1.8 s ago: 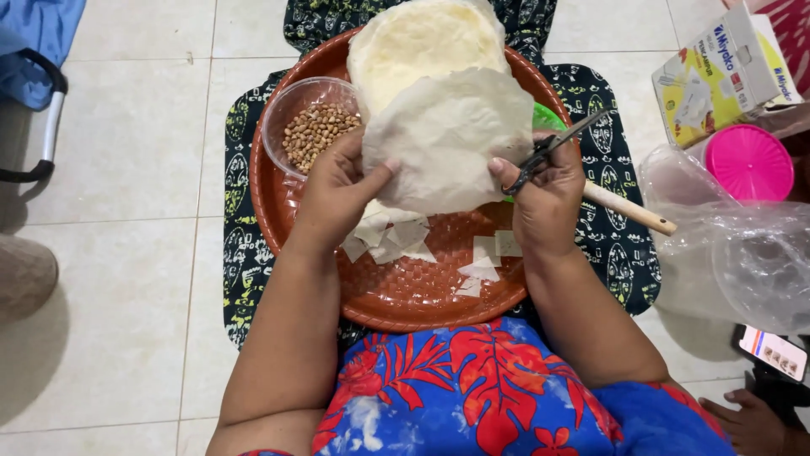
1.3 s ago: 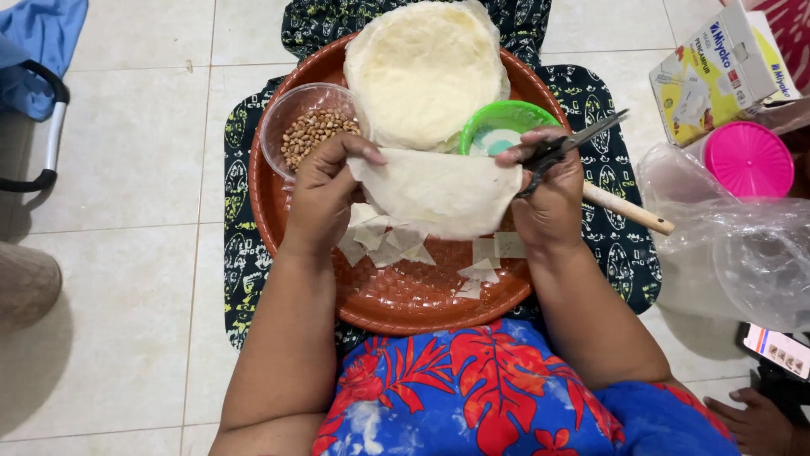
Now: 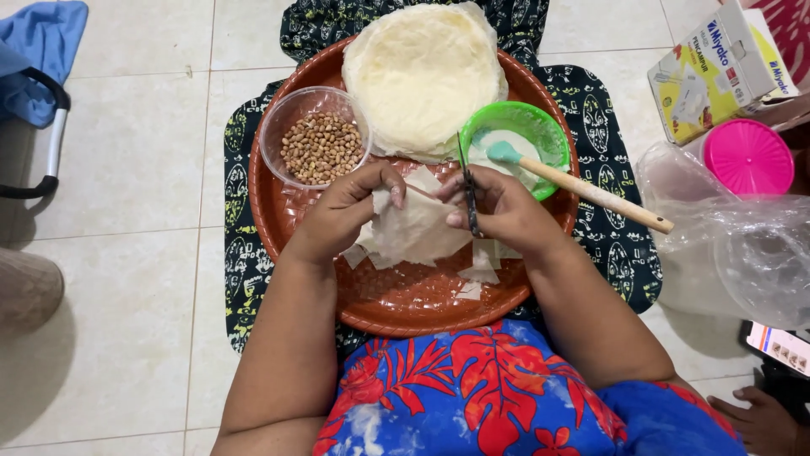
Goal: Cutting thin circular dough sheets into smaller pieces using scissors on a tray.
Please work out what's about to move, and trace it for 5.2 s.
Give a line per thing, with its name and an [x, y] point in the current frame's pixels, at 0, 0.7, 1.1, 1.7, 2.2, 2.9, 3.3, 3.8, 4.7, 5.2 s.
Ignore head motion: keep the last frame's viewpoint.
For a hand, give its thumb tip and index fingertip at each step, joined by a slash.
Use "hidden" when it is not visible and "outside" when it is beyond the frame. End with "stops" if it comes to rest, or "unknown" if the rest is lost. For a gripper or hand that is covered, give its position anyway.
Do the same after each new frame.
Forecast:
black-handled scissors: [467, 180] [514, 161] [517, 159] [501, 187] [496, 195] [533, 156] [546, 166] [511, 162] [505, 194] [499, 185]
thin dough sheet: [418, 222] [443, 170] [449, 180] [441, 174] [435, 174] [444, 205] [440, 203] [437, 200] [433, 185] [420, 170]
left hand: [392, 195]/[396, 201] [406, 185]/[393, 117] [399, 180]/[397, 168] [401, 179]/[399, 158] [404, 187]/[394, 176] [415, 219]/[406, 208] [413, 215]/[407, 206] [405, 206]/[396, 195] [410, 198]/[393, 185] [391, 174]/[367, 160]
right hand: [448, 226]/[444, 193] [466, 177]/[488, 154] [471, 176]/[491, 154] [458, 195]/[479, 177] [459, 202]/[478, 182] [482, 182]/[496, 163] [485, 176]/[517, 161] [460, 206]/[474, 172] [455, 207]/[484, 184] [454, 206]/[481, 175]

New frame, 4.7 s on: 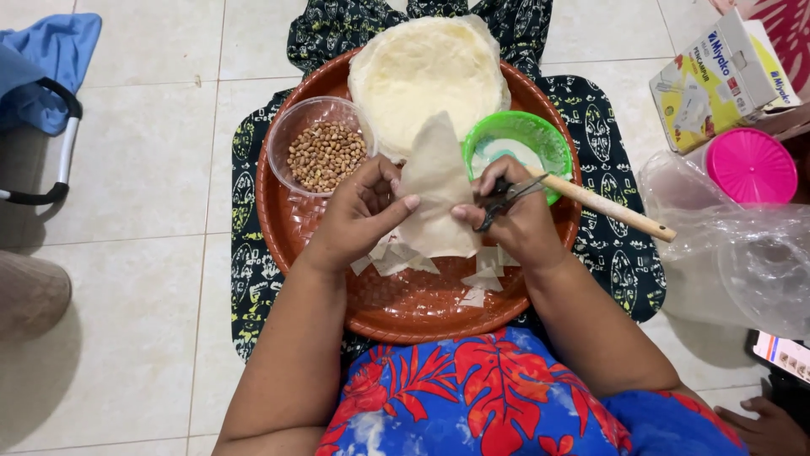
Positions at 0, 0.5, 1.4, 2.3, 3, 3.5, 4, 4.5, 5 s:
black-handled scissors: [508, 199] [501, 190] [516, 184] [527, 192] [515, 171] [521, 168] [507, 184] [518, 172] [509, 179]
thin dough sheet: [435, 190] [423, 175] [418, 183] [442, 231] [435, 187] [438, 191] [436, 201] [445, 197] [452, 186]
left hand: [413, 202]/[396, 190] [394, 179]/[371, 164] [393, 177]/[388, 153] [416, 234]/[434, 200] [407, 214]/[419, 182] [417, 206]/[414, 176] [418, 207]/[419, 142] [418, 208]/[432, 161] [425, 221]/[445, 152]
right hand: [457, 211]/[487, 189] [457, 210]/[483, 180] [465, 200]/[497, 177] [472, 202]/[500, 171] [471, 199]/[489, 158] [475, 187]/[490, 153] [462, 198]/[481, 163] [469, 185]/[491, 154] [468, 181]/[495, 148]

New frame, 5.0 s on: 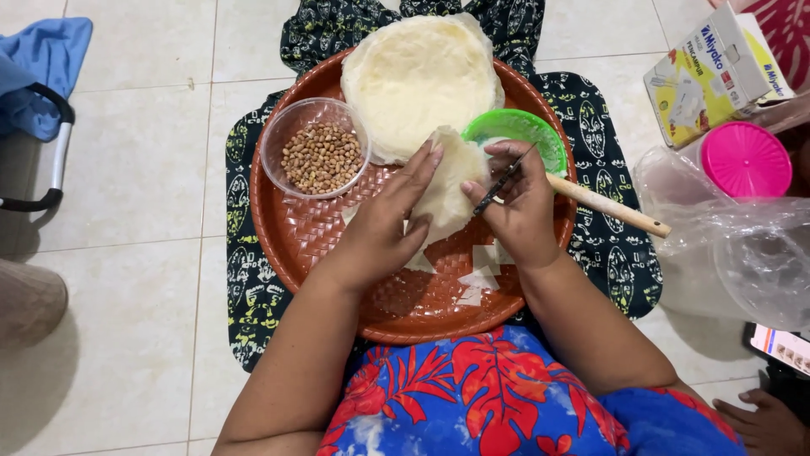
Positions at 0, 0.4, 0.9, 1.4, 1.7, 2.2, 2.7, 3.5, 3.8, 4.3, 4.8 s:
black-handled scissors: [506, 177] [505, 180] [500, 187] [514, 188] [554, 189] [524, 198] [540, 183] [519, 183] [525, 185] [497, 233] [473, 242]
thin dough sheet: [449, 185] [444, 178] [459, 180] [447, 176] [437, 185] [439, 199] [432, 210] [443, 212] [445, 210] [426, 227] [424, 214]
left hand: [423, 221]/[441, 151] [426, 219]/[425, 132] [464, 236]/[464, 149] [436, 219]/[446, 149] [418, 214]/[433, 154] [416, 229]/[439, 173] [415, 209]/[426, 155] [429, 226]/[439, 176] [422, 222]/[434, 200] [408, 198]/[428, 187] [402, 191]/[424, 177]
right hand: [465, 180]/[492, 146] [461, 191]/[490, 152] [456, 193]/[480, 153] [456, 210]/[472, 153] [489, 189]/[519, 146] [458, 204]/[488, 160] [475, 197]/[504, 151] [463, 200]/[479, 157] [469, 188]/[489, 154] [452, 218]/[468, 189] [438, 223]/[439, 199]

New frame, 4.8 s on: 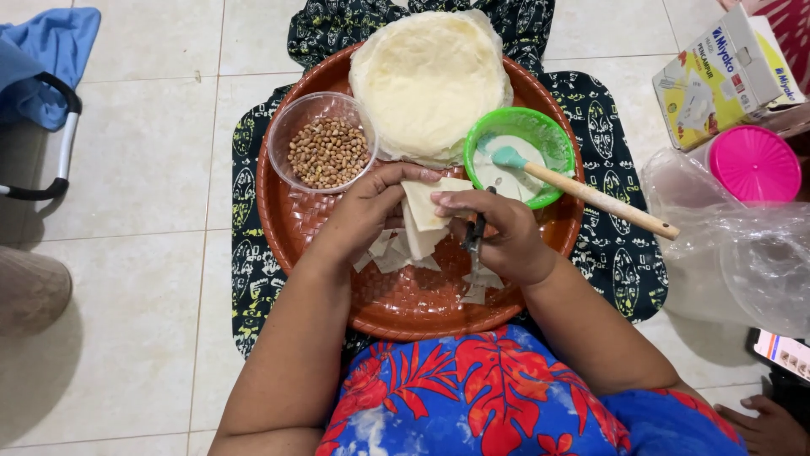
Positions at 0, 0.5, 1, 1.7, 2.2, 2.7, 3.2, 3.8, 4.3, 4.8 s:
black-handled scissors: [477, 241] [461, 246] [453, 248] [456, 251] [540, 180] [519, 184] [518, 187] [531, 183] [452, 214] [443, 210]
thin dough sheet: [428, 212] [425, 205] [421, 204] [428, 206] [448, 198] [447, 215] [445, 227] [449, 217] [406, 185] [389, 182]
left hand: [407, 188]/[429, 175] [403, 187]/[420, 180] [397, 192]/[415, 184] [398, 196]/[421, 188] [422, 191]/[429, 176] [425, 204]/[432, 192] [430, 217]/[438, 201] [430, 214]/[448, 190] [401, 180]/[389, 164] [398, 177]/[382, 161]
right hand: [442, 221]/[444, 197] [441, 226]/[436, 214] [436, 234]/[430, 218] [442, 222]/[438, 213] [480, 182]/[506, 152] [466, 193]/[491, 156] [465, 196]/[482, 165] [481, 182]/[504, 160] [450, 238]/[442, 184] [428, 259]/[429, 203]

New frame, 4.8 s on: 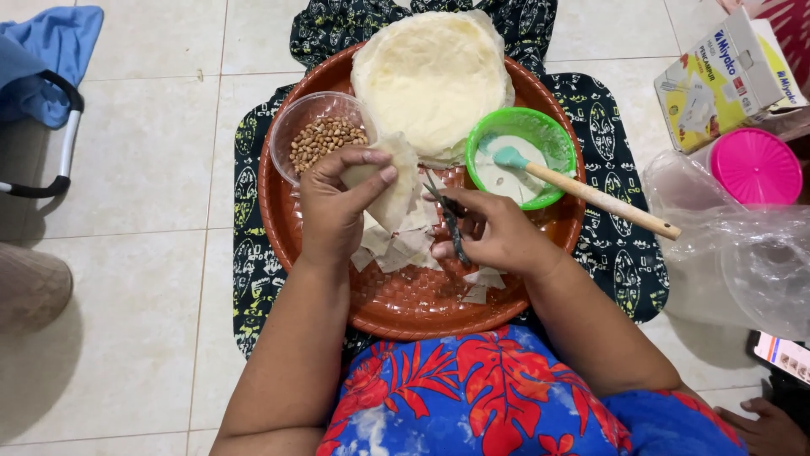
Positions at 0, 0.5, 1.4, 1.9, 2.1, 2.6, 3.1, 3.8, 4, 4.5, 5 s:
black-handled scissors: [445, 209] [447, 211] [450, 208] [452, 206] [454, 207] [454, 205] [506, 198] [509, 199] [512, 197] stops
thin dough sheet: [392, 181] [410, 188] [413, 192] [417, 200] [417, 202] [418, 201] [438, 208] [446, 218] [447, 217] [433, 191] [424, 185]
left hand: [401, 176]/[385, 160] [423, 186]/[413, 168] [427, 190]/[419, 171] [430, 197]/[427, 178] [432, 202]/[428, 183] [421, 197]/[424, 183] [428, 214]/[440, 183] [424, 220]/[444, 204] [434, 227]/[449, 212] [435, 217]/[435, 187] [436, 210]/[439, 188]
right hand: [430, 258]/[431, 202] [441, 260]/[442, 221] [438, 251]/[443, 228] [443, 248]/[449, 227] [444, 249]/[449, 227] [447, 250]/[449, 225] [452, 231]/[482, 180] [467, 203]/[492, 178] [468, 202]/[495, 174] [456, 229]/[484, 175] [463, 210]/[488, 173]

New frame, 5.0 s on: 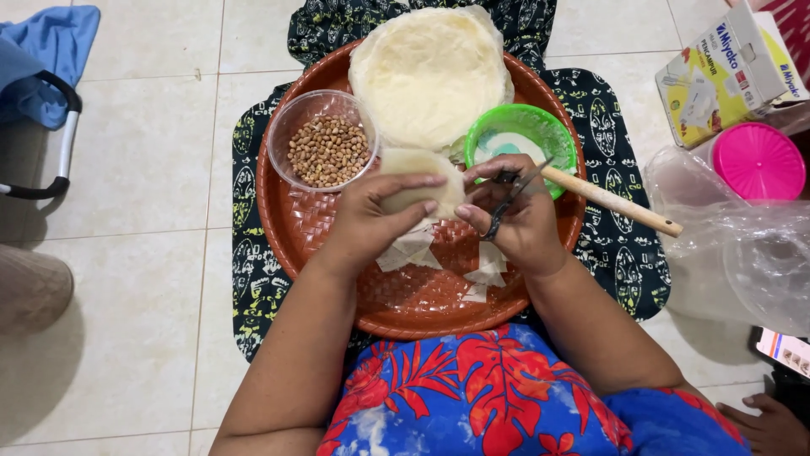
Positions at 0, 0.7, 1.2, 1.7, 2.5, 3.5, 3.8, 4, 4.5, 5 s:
black-handled scissors: [515, 190] [443, 219] [447, 210] [470, 202] [514, 191] [519, 199] [529, 200] [538, 194] [546, 182] [529, 203]
thin dough sheet: [423, 182] [373, 159] [380, 161] [368, 156] [445, 215] [436, 216] [441, 220] [440, 219] [452, 233] [447, 216]
left hand: [435, 208]/[438, 185] [411, 179]/[389, 150] [419, 181]/[397, 145] [400, 167]/[382, 139] [440, 224]/[445, 161] [418, 201]/[429, 198] [432, 212]/[428, 203] [433, 218]/[431, 200] [433, 231]/[451, 177] [419, 213]/[438, 207]
right hand: [462, 207]/[487, 170] [434, 272]/[425, 216] [435, 261]/[436, 226] [444, 228]/[446, 191] [466, 199]/[483, 170] [458, 230]/[467, 187] [465, 215]/[476, 187] [477, 196]/[494, 172] [488, 183]/[508, 159] [486, 194]/[507, 176]

